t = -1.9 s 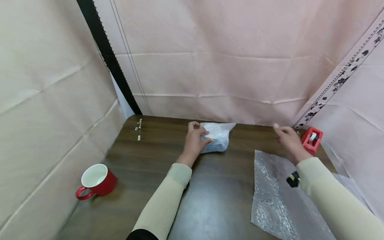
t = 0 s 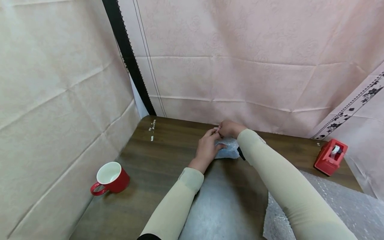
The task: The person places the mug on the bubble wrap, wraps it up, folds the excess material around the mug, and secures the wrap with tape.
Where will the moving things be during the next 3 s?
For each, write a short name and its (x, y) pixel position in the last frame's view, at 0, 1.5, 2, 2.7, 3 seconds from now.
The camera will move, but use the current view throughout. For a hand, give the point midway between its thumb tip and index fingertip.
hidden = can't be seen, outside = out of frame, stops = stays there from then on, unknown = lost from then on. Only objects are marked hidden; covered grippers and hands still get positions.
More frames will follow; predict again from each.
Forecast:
right hand: (219, 134) (238, 138) (235, 139) (235, 140) (240, 139)

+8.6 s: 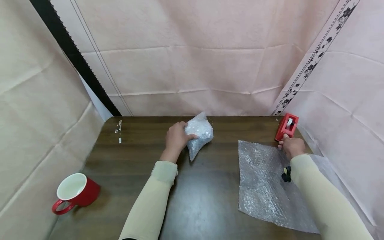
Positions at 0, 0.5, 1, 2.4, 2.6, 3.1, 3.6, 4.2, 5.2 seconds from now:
right hand: (280, 137) (279, 142) (254, 127) (193, 122) (194, 123) (191, 123) (198, 122) (196, 130) (197, 136)

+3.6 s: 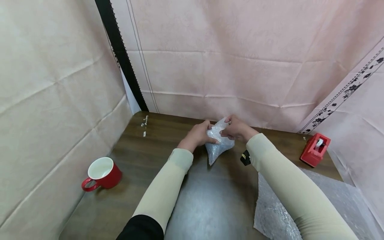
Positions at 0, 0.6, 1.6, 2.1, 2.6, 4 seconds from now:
right hand: (221, 128) (219, 136) (219, 141) (220, 141) (223, 140) (228, 138)

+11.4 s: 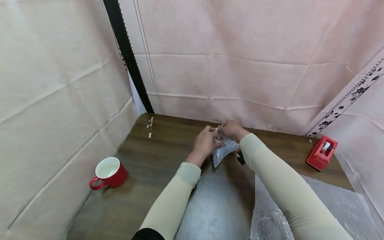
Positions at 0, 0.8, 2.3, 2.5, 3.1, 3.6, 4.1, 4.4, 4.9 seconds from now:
bubble-wrapped mug: (224, 145) (224, 146) (225, 140) (225, 140) (224, 140) (224, 140) (228, 140) (215, 136) (177, 127)
left hand: (223, 142) (221, 144) (221, 142) (221, 142) (221, 142) (222, 143) (224, 142) (211, 139) (174, 129)
right hand: (220, 131) (220, 133) (230, 140) (229, 141) (229, 143) (230, 142) (244, 150) (248, 154) (248, 160)

